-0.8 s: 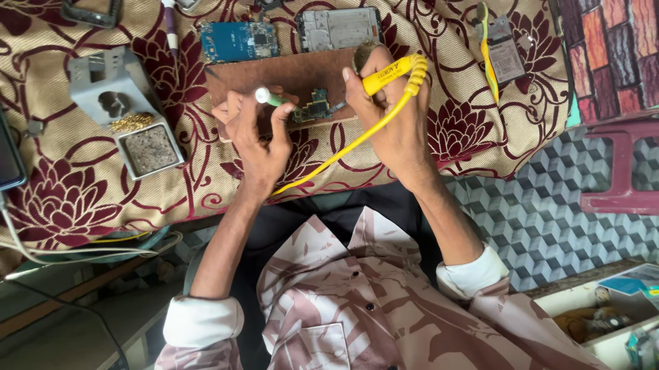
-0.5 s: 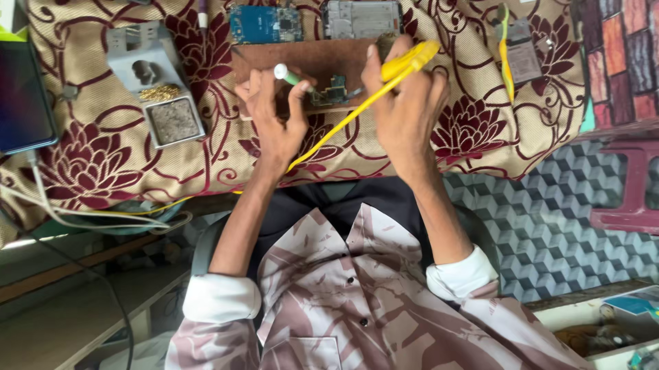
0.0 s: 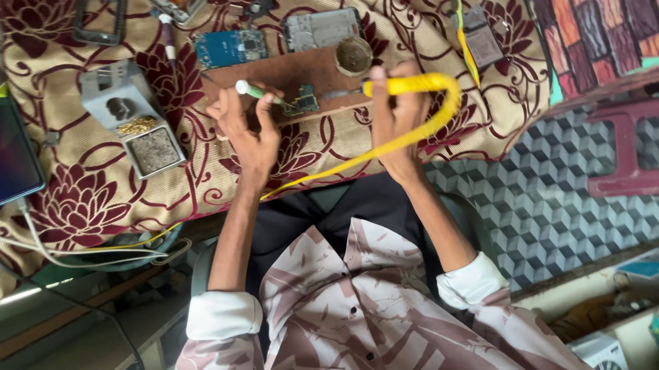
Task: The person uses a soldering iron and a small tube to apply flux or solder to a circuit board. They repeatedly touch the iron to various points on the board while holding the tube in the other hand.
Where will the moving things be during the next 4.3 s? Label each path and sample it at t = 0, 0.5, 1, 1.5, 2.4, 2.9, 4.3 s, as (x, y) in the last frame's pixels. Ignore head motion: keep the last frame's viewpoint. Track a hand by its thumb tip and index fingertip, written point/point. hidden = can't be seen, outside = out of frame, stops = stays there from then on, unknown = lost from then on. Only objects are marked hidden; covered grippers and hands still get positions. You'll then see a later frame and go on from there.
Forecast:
yellow soldering iron: (383, 87) (426, 69) (418, 67) (407, 96) (404, 101) (392, 97) (371, 48)
right hand: (377, 75)/(383, 90) (431, 56)/(428, 73) (418, 57)/(417, 71) (427, 76)/(407, 83) (418, 85)/(406, 96) (399, 82)/(394, 96) (353, 37)/(370, 61)

